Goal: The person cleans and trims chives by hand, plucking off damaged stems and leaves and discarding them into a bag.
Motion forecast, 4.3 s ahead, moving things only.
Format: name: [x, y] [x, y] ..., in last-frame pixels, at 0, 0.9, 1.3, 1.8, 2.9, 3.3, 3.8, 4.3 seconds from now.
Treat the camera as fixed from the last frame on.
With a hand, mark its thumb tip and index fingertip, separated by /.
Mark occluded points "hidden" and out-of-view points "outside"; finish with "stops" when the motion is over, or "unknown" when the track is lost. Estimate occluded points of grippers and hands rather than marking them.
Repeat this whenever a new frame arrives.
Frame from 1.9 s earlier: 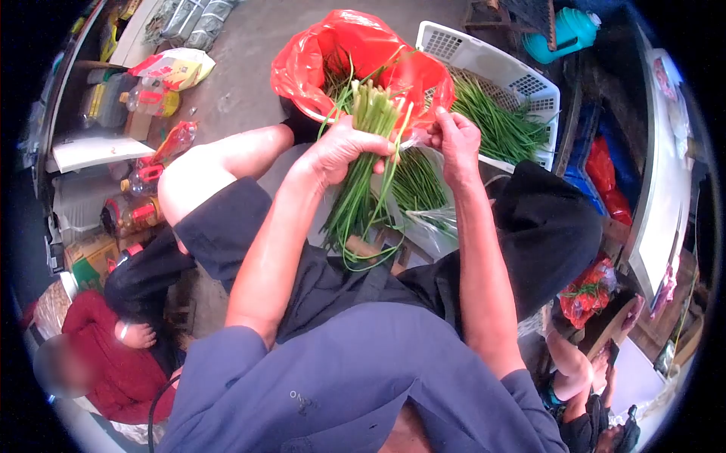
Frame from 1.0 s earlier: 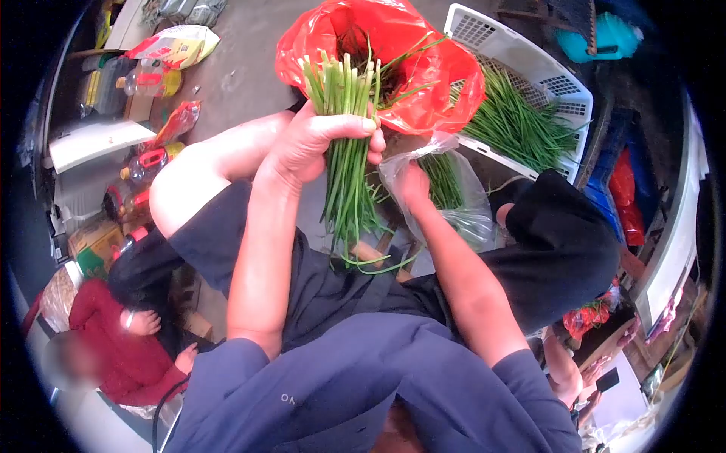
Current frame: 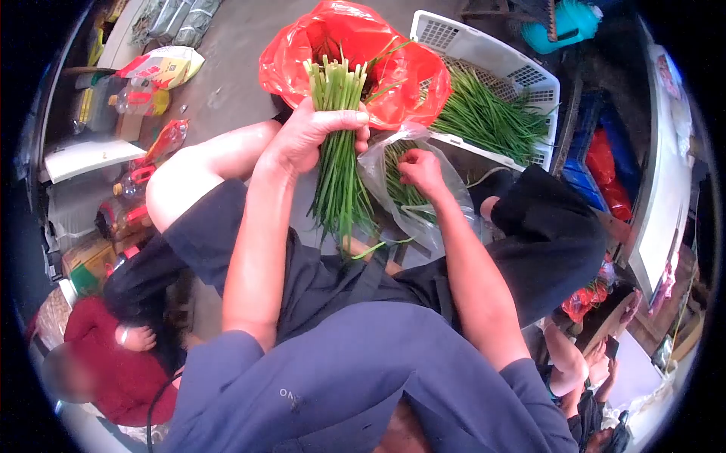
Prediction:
bunch of green chives: [339, 142] [364, 164] [363, 161] [365, 163] [348, 142] [342, 137] [349, 143] [362, 166]
single chive stalk: [403, 181] [392, 172] [386, 170] [377, 170] hidden hidden hidden hidden
single chive stalk: hidden hidden hidden hidden hidden hidden [407, 173] [409, 189]
left hand: [363, 115]/[363, 113] [398, 153]/[397, 138] [394, 148]/[393, 134] [397, 149]/[397, 128] [371, 121]/[370, 112] [364, 118]/[363, 111] [376, 119]/[373, 115] [397, 158]/[400, 147]
right hand: [400, 166]/[401, 162] [407, 118]/[403, 135] [420, 111]/[409, 124] [397, 119]/[393, 137] [399, 164]/[402, 162] [395, 136]/[404, 133] [407, 151]/[407, 150] [410, 161]/[408, 159]

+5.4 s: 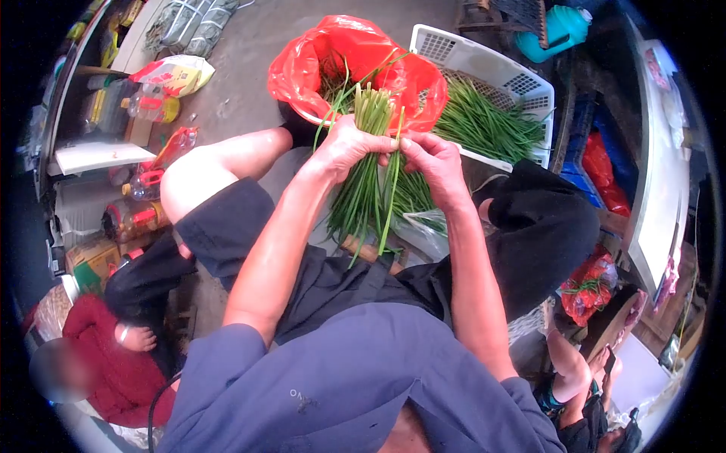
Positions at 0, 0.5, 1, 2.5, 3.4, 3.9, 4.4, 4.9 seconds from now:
bunch of green chives: [365, 159] [357, 153] [352, 151] [347, 142] stops
single chive stalk: [394, 176] [383, 172] [374, 167] [364, 153] [361, 158] stops
left hand: [399, 144]/[394, 127] [393, 135]/[386, 122] [385, 134]/[380, 120] [375, 118]/[369, 110] [368, 125]/[368, 114] [369, 125]/[369, 112] [374, 128]/[374, 122] [370, 129]/[367, 121]
right hand: [405, 141]/[399, 143] [396, 141]/[392, 141] [393, 141]/[394, 141] [375, 104]/[372, 112] [374, 110]/[370, 121] [379, 102]/[373, 118] [378, 106]/[371, 126] [401, 92]/[395, 106]

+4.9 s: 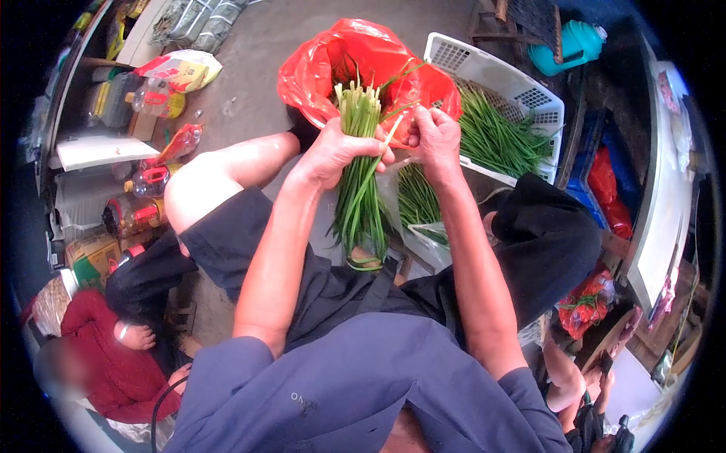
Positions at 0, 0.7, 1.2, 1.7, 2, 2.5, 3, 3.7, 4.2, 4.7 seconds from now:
bunch of green chives: [360, 159] [357, 154] [356, 147] [362, 156] [376, 171] [387, 172] [374, 161] [360, 163] [362, 157] [367, 161]
single chive stalk: hidden hidden hidden [423, 196] [429, 179] [424, 168] [405, 161] [389, 161] [387, 155] [392, 156]
left hand: [385, 146]/[382, 137] [373, 132]/[374, 124] [379, 126]/[378, 123] [390, 139]/[385, 136] [411, 165]/[413, 157] [421, 168]/[422, 152] [406, 149]/[401, 139] [390, 154]/[385, 143] [381, 138]/[382, 131] [398, 149]/[397, 131]
right hand: [417, 107]/[409, 120] [427, 175]/[435, 191] [413, 216]/[418, 212] [422, 181]/[432, 184] [444, 138]/[444, 149] [444, 121]/[441, 136] [412, 141]/[408, 147] [418, 89]/[414, 91] [397, 112]/[388, 118] [404, 126]/[393, 135]

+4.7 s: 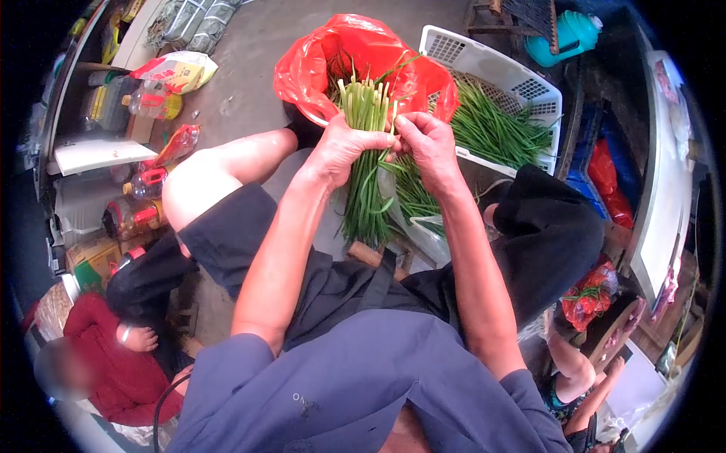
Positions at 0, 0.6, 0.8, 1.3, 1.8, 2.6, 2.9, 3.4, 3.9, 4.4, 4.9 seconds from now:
bunch of green chives: [364, 153] [364, 151] [359, 151] [340, 136] [351, 133] [359, 154] [369, 164] [379, 169] stops
single chive stalk: hidden hidden hidden hidden hidden [417, 186] [421, 177] [413, 175] [414, 171] [409, 176] [404, 171]
left hand: [395, 139]/[394, 122] [396, 135]/[395, 117] [394, 140]/[394, 124] [362, 122]/[359, 107] [375, 125]/[372, 116] [396, 148]/[393, 135] [406, 156]/[408, 142] [418, 163]/[421, 145] [417, 163]/[420, 147] [417, 162]/[420, 147] [413, 158]/[416, 142]
right hand: [401, 117]/[390, 126] [401, 111]/[392, 127] [409, 111]/[406, 128] [415, 199]/[417, 199] [393, 196]/[395, 196] [416, 167]/[417, 172] [426, 156]/[422, 154] [436, 141]/[424, 146] [430, 137]/[415, 140] stops

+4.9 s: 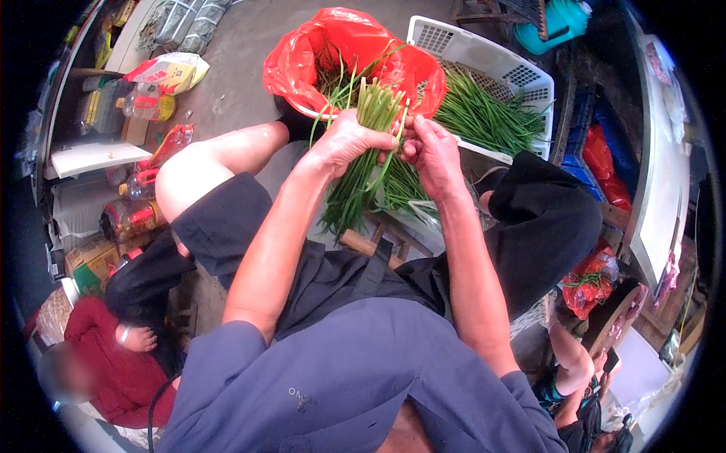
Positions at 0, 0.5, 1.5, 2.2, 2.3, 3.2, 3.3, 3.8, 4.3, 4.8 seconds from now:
left hand: [398, 141]/[402, 125] [393, 143]/[395, 127] [388, 133]/[391, 115] [390, 138]/[390, 111] [388, 137]/[393, 117] [391, 139]/[395, 123] [391, 138]/[395, 123] [390, 131]/[392, 118] [397, 135]/[395, 115] [393, 138]/[395, 122]
right hand: [416, 118]/[404, 121] [406, 125]/[401, 133] [399, 120]/[390, 129] [402, 118]/[392, 128] [407, 115]/[396, 125] [410, 115]/[401, 131] [410, 114]/[400, 131] [421, 109]/[410, 118] [399, 117]/[394, 129] [401, 117]/[397, 134]

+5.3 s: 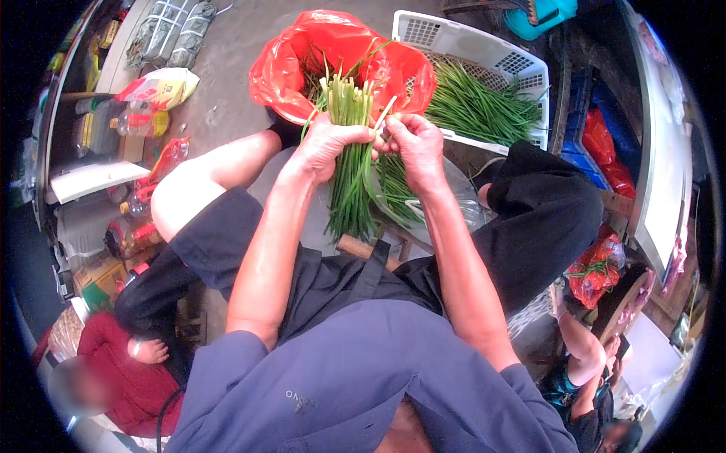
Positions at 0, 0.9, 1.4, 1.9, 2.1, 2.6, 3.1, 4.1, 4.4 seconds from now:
bunch of green chives: [351, 149] [339, 162] [333, 158] [344, 159] [344, 160] [343, 160] [340, 158] [332, 148] [324, 144]
single chive stalk: [371, 147] [361, 152] [362, 143] [368, 150] [368, 151] [366, 152] [365, 145] [347, 121] hidden
left hand: [375, 134]/[376, 119] [366, 153]/[369, 137] [368, 146]/[366, 123] [376, 149]/[374, 128] [376, 151]/[376, 130] [373, 153]/[374, 132] [372, 148]/[368, 129] [346, 121]/[355, 110] [332, 112]/[340, 98]
right hand: [393, 114]/[387, 122] [423, 103]/[415, 112] [400, 108]/[388, 117] [386, 124]/[388, 135] [386, 125]/[392, 138] [387, 123]/[384, 141] [400, 117]/[391, 127] [381, 123]/[376, 129] [395, 125]/[399, 128]

